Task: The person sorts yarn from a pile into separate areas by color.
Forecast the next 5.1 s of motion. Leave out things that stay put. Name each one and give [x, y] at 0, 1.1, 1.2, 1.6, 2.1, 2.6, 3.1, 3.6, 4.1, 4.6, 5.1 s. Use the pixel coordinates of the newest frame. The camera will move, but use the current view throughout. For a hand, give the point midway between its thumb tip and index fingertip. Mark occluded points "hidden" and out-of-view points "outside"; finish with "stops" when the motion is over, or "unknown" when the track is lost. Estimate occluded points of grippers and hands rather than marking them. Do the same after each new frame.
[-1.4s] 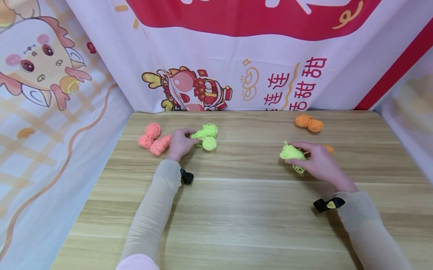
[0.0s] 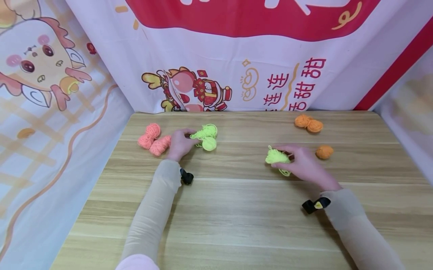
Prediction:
lime green yarn skein: [277, 157] [265, 155] [264, 155] [262, 152] [258, 147] [255, 144] [247, 138] [239, 133] [232, 129] [228, 129] [223, 138]
right hand: [268, 156] [257, 154] [256, 154] [254, 151] [250, 147] [247, 143] [239, 137] [232, 132] [226, 129] [221, 129] [217, 136]

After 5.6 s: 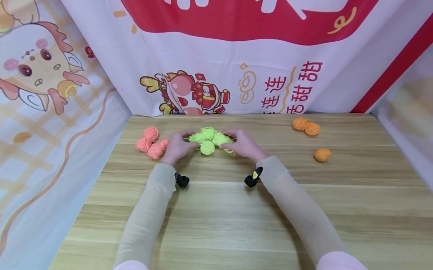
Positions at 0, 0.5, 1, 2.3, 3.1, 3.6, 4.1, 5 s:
two-lobed orange yarn bundle: [306, 127] [306, 127] [306, 127] [306, 127] [306, 127] [309, 127] [319, 127] [340, 129]
left hand: [194, 138] [194, 133] [202, 133] [255, 156] [290, 162] [295, 158] [305, 157] [316, 151]
right hand: [217, 139] [223, 137] [230, 137] [295, 126] [302, 122] [306, 126] [316, 126] [335, 128]

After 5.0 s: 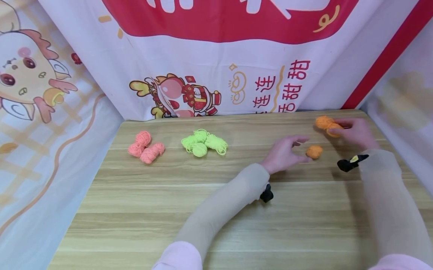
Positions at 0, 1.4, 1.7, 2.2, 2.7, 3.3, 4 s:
two-lobed orange yarn bundle: [329, 126] [345, 133] stops
small orange yarn ball: [314, 151] [315, 152] [317, 152] [316, 152] [315, 151] [327, 147] [329, 148]
left hand: [307, 149] [318, 154] [319, 152] [313, 151] [314, 150] [315, 147] [328, 150]
right hand: [326, 125] [343, 132] stops

